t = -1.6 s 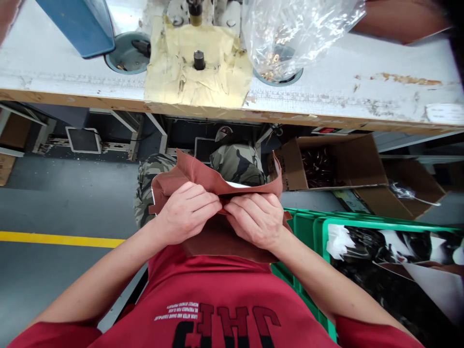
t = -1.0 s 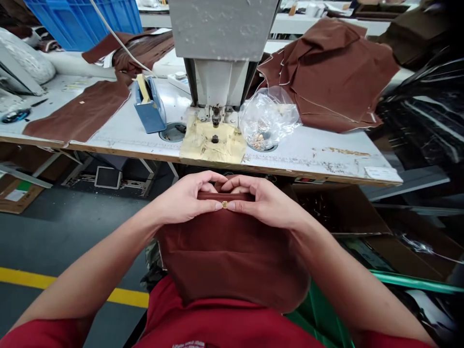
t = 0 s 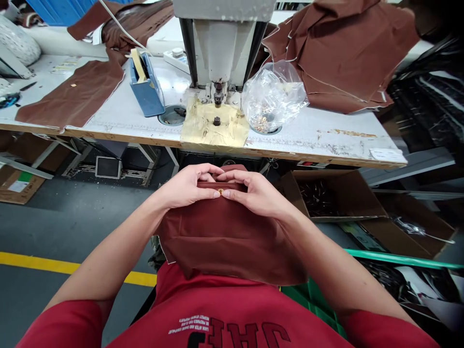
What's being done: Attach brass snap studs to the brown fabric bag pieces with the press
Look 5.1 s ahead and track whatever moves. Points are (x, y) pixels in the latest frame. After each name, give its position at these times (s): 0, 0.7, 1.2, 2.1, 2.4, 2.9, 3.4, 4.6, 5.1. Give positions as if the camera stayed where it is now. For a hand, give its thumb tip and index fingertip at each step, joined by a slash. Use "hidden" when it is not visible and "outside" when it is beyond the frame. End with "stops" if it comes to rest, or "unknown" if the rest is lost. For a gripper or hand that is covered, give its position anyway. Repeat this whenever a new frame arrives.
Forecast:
brown fabric bag piece: (226, 234) (230, 243) (236, 252) (227, 246) (226, 245) (226, 243) (189, 222) (221, 192) (228, 155)
brass snap stud: (220, 191) (224, 186) (231, 188) (226, 190) (224, 190) (221, 192) (185, 174) hidden hidden
left hand: (223, 195)/(226, 177) (227, 192)/(231, 161) (232, 195)/(236, 161) (224, 196)/(232, 166) (225, 195)/(231, 168) (219, 196)/(228, 172) (185, 172)/(178, 173) (208, 163)/(208, 158) (213, 124)/(209, 135)
right hand: (224, 193)/(214, 179) (230, 188)/(212, 161) (237, 192)/(219, 161) (231, 198)/(215, 166) (227, 200)/(212, 168) (229, 200)/(211, 173) (213, 176)/(212, 160) (222, 157)/(215, 152) (224, 119)/(221, 125)

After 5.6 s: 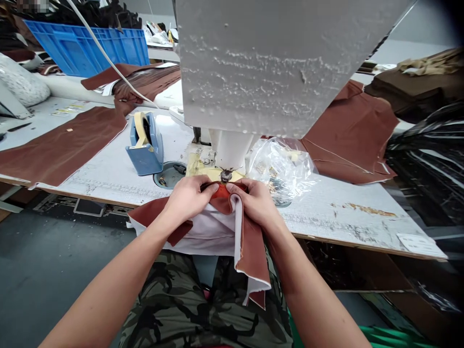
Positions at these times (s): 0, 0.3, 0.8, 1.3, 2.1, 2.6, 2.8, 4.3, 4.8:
brown fabric bag piece: (228, 227) (228, 222) (226, 241) (188, 284) (171, 271) (156, 284) (147, 289) hidden hidden
brass snap stud: hidden hidden hidden hidden (147, 259) (137, 267) (123, 272) hidden hidden
small piece of masking tape: hidden hidden hidden hidden hidden (152, 153) (144, 183) hidden hidden
left hand: (217, 186)/(213, 192) (217, 187)/(214, 193) (214, 215)/(213, 209) (157, 253)/(151, 266) (145, 260)/(137, 268) (131, 263)/(129, 278) (114, 269)/(120, 282) unknown
right hand: (229, 185)/(226, 189) (228, 185)/(226, 193) (229, 199)/(224, 197) (141, 154)/(146, 153) (132, 148)/(136, 152) (132, 162)/(140, 166) (127, 194)/(135, 199) unknown

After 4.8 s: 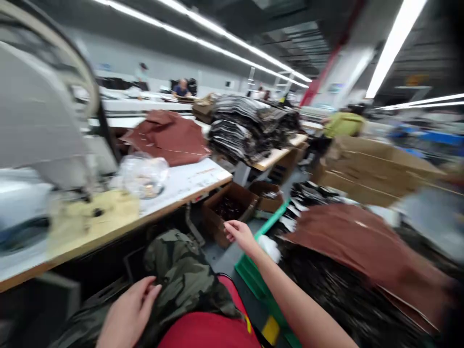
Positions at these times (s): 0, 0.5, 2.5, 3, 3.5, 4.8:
brown fabric bag piece: (168, 135) (168, 135) (168, 132) (169, 103) (125, 261) (152, 292)
left hand: (157, 290)/(155, 285) (127, 296)/(132, 302) unknown
right hand: (223, 223)/(222, 226) (142, 175)/(142, 176) (157, 145)/(158, 139) (182, 105)/(184, 105) (165, 291)/(147, 293) (171, 162)/(169, 161)

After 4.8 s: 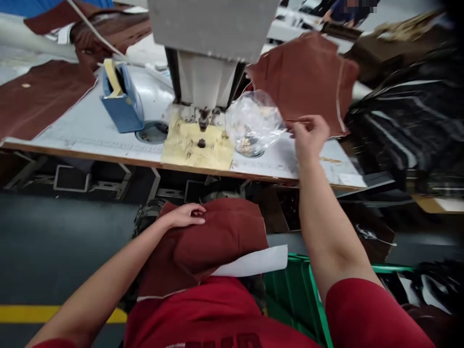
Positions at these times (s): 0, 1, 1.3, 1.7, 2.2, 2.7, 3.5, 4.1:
brown fabric bag piece: (210, 242) (204, 233) (208, 237) (205, 237) (206, 235) (206, 238) (204, 237) (203, 280)
brass snap stud: hidden (214, 241) (213, 239) (213, 238) (213, 238) (212, 242) (209, 235) (207, 225)
left hand: (205, 225)/(206, 215) (209, 241)/(216, 240) (208, 238)/(214, 238) (212, 239)/(211, 241) (208, 253)/(216, 248) (206, 263)/(215, 259) (203, 258)/(214, 255) (208, 230)/(209, 208)
right hand: (295, 127)/(291, 124) (218, 244)/(215, 243) (216, 243)/(215, 241) (214, 238)/(215, 232) (223, 250)/(219, 249) (225, 257)/(219, 260) (223, 256)/(214, 255) (213, 230)/(205, 211)

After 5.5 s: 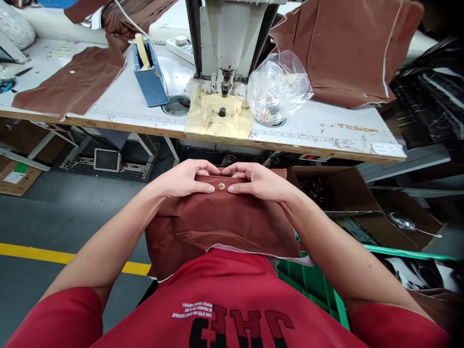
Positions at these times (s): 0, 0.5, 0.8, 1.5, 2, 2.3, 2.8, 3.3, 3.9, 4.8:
brown fabric bag piece: (221, 220) (223, 225) (223, 225) (207, 208) (208, 199) (202, 197) (212, 182) (231, 158) (224, 158) (218, 182)
brass snap stud: (222, 187) (220, 186) (220, 185) (195, 173) (204, 154) (199, 163) (211, 142) (221, 125) (222, 120) (184, 159)
left hand: (218, 192)/(222, 176) (222, 188)/(222, 175) (220, 187)/(220, 175) (197, 172)/(193, 171) (193, 161)/(200, 160) (191, 185)/(199, 180) (203, 148)/(206, 155) (217, 107)/(212, 116) (218, 105)/(216, 111) (188, 160)/(189, 162)
right hand: (229, 191)/(221, 176) (224, 189)/(220, 174) (222, 190)/(219, 173) (223, 180)/(220, 164) (189, 182)/(217, 144) (200, 191)/(220, 145) (222, 159)/(219, 151) (231, 105)/(233, 120) (230, 104)/(232, 117) (165, 104)/(165, 106)

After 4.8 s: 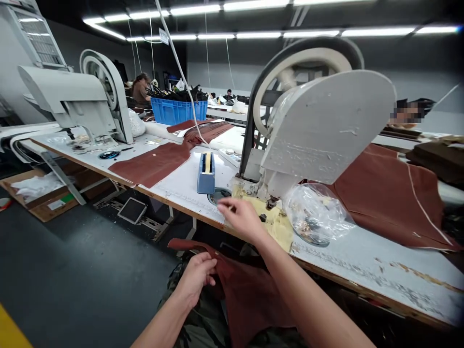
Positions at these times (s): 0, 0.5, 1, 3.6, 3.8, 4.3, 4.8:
brown fabric bag piece: (243, 290) (242, 286) (233, 287) hidden hidden hidden hidden
brass snap stud: (217, 254) (204, 256) (203, 259) hidden hidden hidden hidden
left hand: (222, 259)/(220, 259) (205, 264)/(204, 257) (201, 259)/(200, 258) outside (282, 346)/(277, 335) (230, 301)/(229, 306) (231, 297)/(230, 303)
right hand: (219, 207)/(216, 205) (207, 170)/(208, 170) (203, 174)/(206, 179) unknown

